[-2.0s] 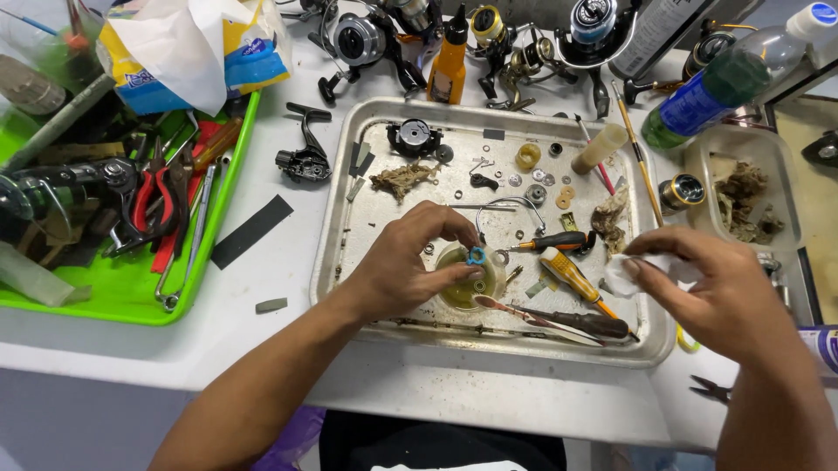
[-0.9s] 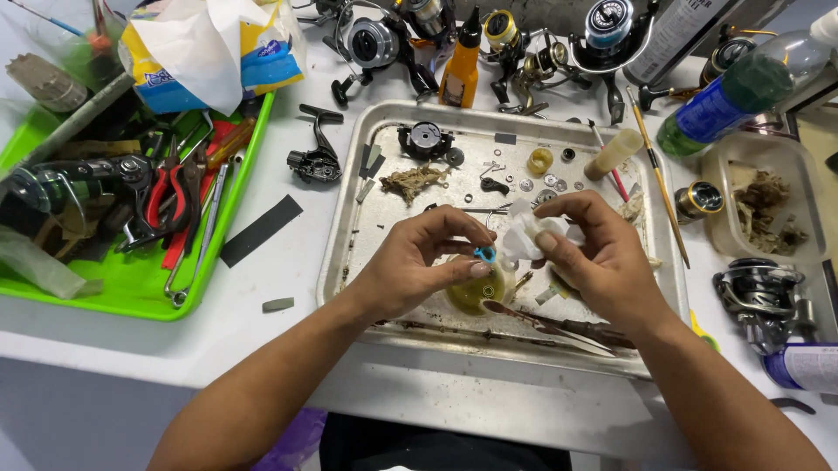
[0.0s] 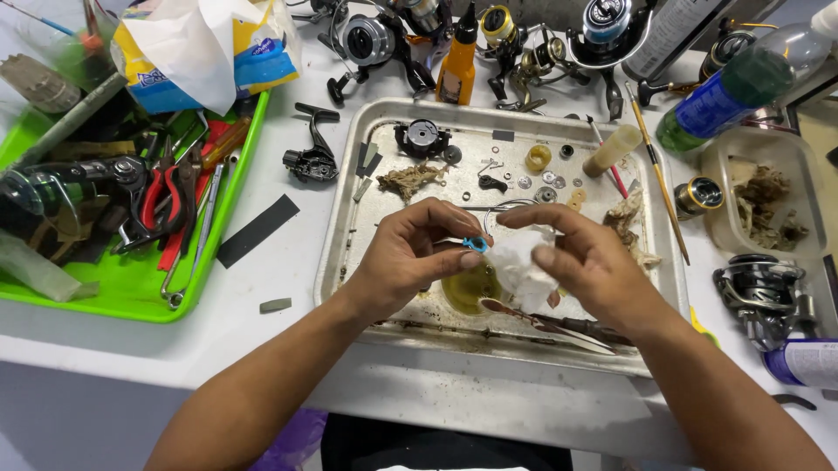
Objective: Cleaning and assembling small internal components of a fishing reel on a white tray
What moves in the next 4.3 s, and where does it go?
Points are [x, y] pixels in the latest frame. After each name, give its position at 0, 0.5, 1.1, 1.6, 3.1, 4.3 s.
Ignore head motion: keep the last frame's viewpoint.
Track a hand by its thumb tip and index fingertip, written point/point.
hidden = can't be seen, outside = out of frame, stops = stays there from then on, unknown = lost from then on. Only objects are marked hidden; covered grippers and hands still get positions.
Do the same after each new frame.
small blue plastic ring: [475, 245] [465, 233] [468, 239] [480, 265] [487, 267] [496, 271]
crumpled white tissue: [524, 262] [538, 249] [530, 255] [539, 280] [540, 275] [534, 288]
left hand: [477, 258]/[471, 233] [470, 247]/[459, 222] [468, 250]/[462, 229] [483, 282]/[479, 254] [488, 284]/[486, 258] [491, 283]/[488, 265]
right hand: [533, 252]/[511, 216] [536, 267]/[530, 252] [524, 269]/[513, 227] [523, 269]/[517, 244] [509, 261]/[499, 252] [517, 273]/[513, 259]

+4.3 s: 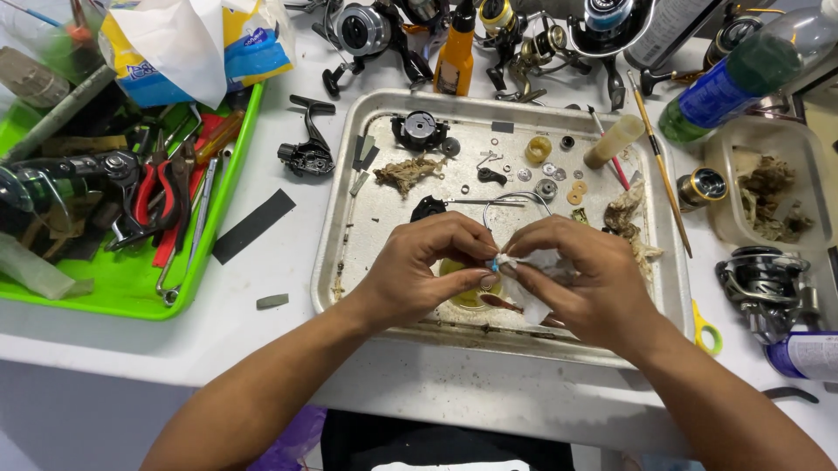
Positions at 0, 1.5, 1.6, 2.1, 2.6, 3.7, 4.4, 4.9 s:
small blue plastic ring: [495, 266] [501, 257] [501, 259] [502, 261] [500, 250] [483, 285] stops
small metal roller bearing: hidden [494, 253] [494, 255] [497, 254] [493, 246] [477, 225] [469, 215] [471, 217]
crumpled white tissue: [534, 283] [541, 271] [543, 273] [543, 274] [544, 267] [571, 239] [559, 255] hidden
white toothbrush: [534, 315] [534, 315] [534, 315] [534, 315] [534, 315] [534, 315] [533, 313] [566, 301]
left hand: [490, 278]/[486, 259] [489, 267]/[486, 251] [489, 269]/[487, 252] [497, 272]/[495, 253] [492, 256]/[491, 235] [469, 236]/[471, 218] [459, 225]/[461, 211] [461, 228]/[466, 213]
right hand: [516, 267]/[512, 253] [501, 262]/[512, 251] [500, 264]/[511, 254] [500, 260]/[511, 252] [509, 263]/[518, 248] [547, 261]/[547, 220] [524, 322]/[539, 319] [541, 286]/[573, 287]

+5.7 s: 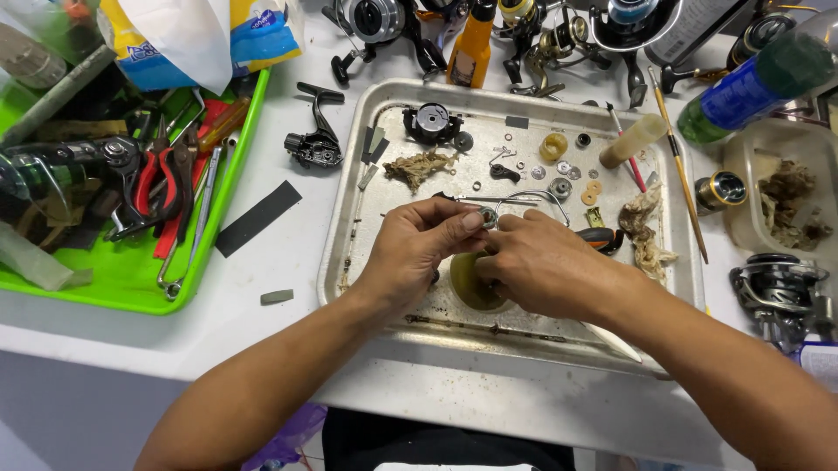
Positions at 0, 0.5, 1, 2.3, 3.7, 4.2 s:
small blue plastic ring: hidden hidden [519, 254] [511, 243] [500, 236] [508, 241]
small metal roller bearing: [487, 216] [490, 221] [498, 230] [505, 239] stops
left hand: [476, 217]/[479, 212] [479, 221]/[483, 215] [488, 231]/[488, 224] [500, 248]/[501, 236] [500, 250]/[492, 232] [495, 242]/[491, 226]
right hand: [501, 289]/[495, 277] [518, 284]/[510, 278] [526, 265]/[523, 253] [521, 245]/[518, 229] [512, 241]/[520, 233] [506, 249]/[512, 235]

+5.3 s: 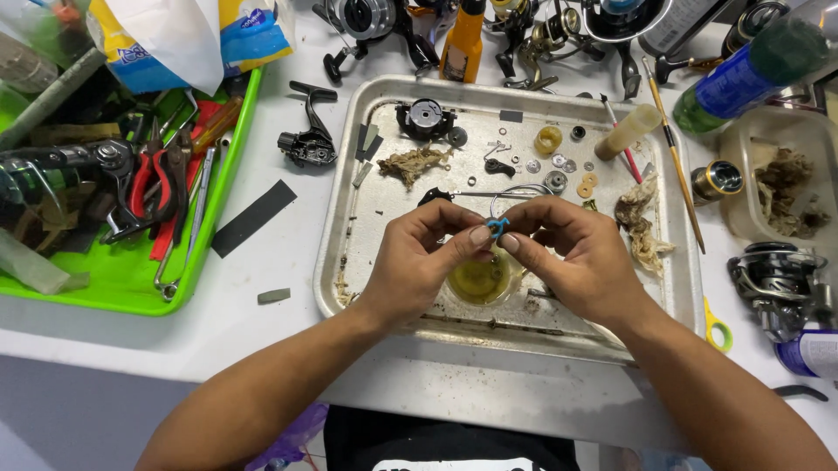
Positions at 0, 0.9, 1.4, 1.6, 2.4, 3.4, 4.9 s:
small blue plastic ring: [498, 228] [499, 250] [503, 260] [502, 265] [498, 241] [479, 218] [497, 240]
small metal roller bearing: [496, 230] [494, 244] [500, 252] [499, 258] [497, 234] [478, 222] [491, 240]
crumpled white tissue: hidden hidden hidden hidden hidden [569, 272] [545, 257]
left hand: [487, 234]/[487, 228] [486, 243]/[490, 236] [491, 253]/[502, 241] [490, 260]/[498, 250] [482, 238]/[484, 228] [468, 226]/[462, 223] [487, 254]/[482, 244]
right hand: [503, 241]/[501, 223] [497, 251]/[501, 241] [504, 245]/[506, 239] [506, 250]/[506, 248] [498, 241]/[504, 231] [581, 291]/[589, 286] [539, 259]/[525, 220]

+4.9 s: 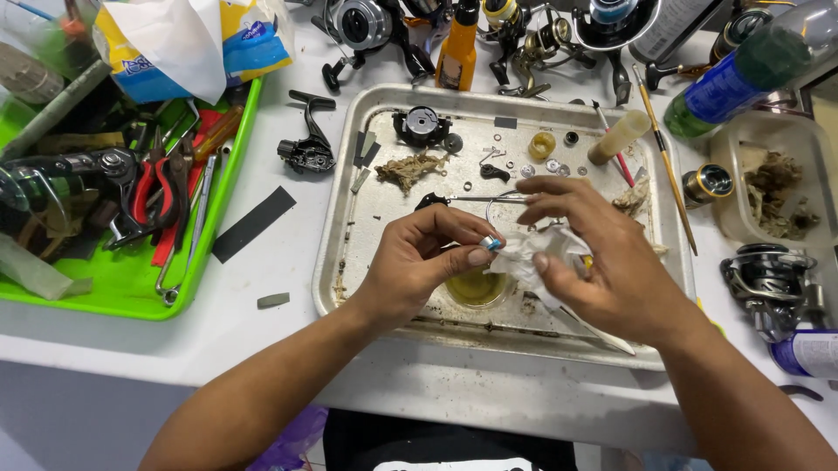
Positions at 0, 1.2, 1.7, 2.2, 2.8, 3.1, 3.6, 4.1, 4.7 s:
small blue plastic ring: [492, 243] [500, 245] [496, 241] [491, 235] [495, 239] [501, 248] [504, 251] stops
small metal roller bearing: [487, 243] [495, 245] [491, 241] [486, 236] [489, 241] [495, 249] [497, 250] stops
crumpled white tissue: [540, 259] [533, 272] [523, 290] [514, 276] [528, 281] [535, 283] [539, 285] stops
left hand: [483, 257]/[478, 247] [488, 261]/[478, 258] [489, 254]/[478, 246] [488, 248]/[477, 242] [487, 252]/[474, 244] [494, 260]/[478, 253] [501, 266]/[490, 232] [498, 266]/[494, 247] [496, 269]/[497, 249]
right hand: [534, 261]/[520, 224] [498, 262]/[522, 248] [505, 246]/[502, 245] [489, 258]/[492, 247] [500, 244]/[496, 249] [504, 248]/[504, 253] [506, 256]/[511, 250] [505, 251]/[510, 248] [508, 259]/[512, 253]

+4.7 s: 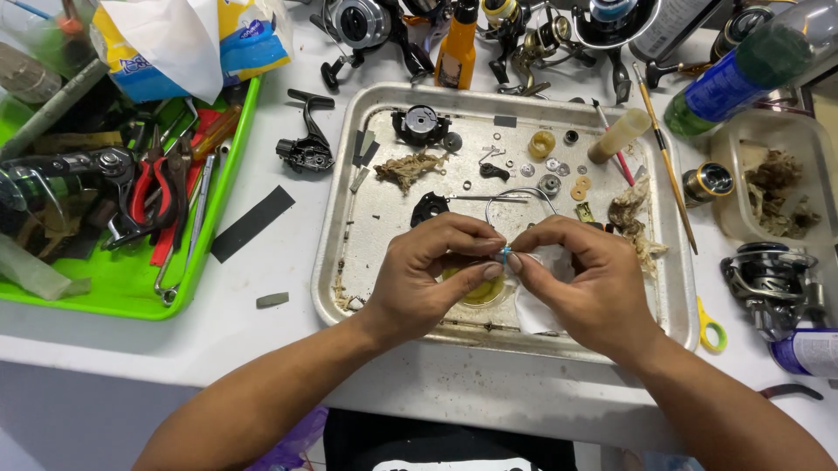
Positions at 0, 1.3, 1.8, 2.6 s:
crumpled white tissue: [540, 290] [535, 289] [545, 273] [537, 288]
left hand: [496, 268]/[497, 248] [491, 260]/[496, 244] [490, 249]/[495, 252] [492, 268]/[494, 249]
right hand: [507, 258]/[511, 252] [504, 259]/[507, 253] [518, 276]/[500, 271] [501, 268]/[503, 260]

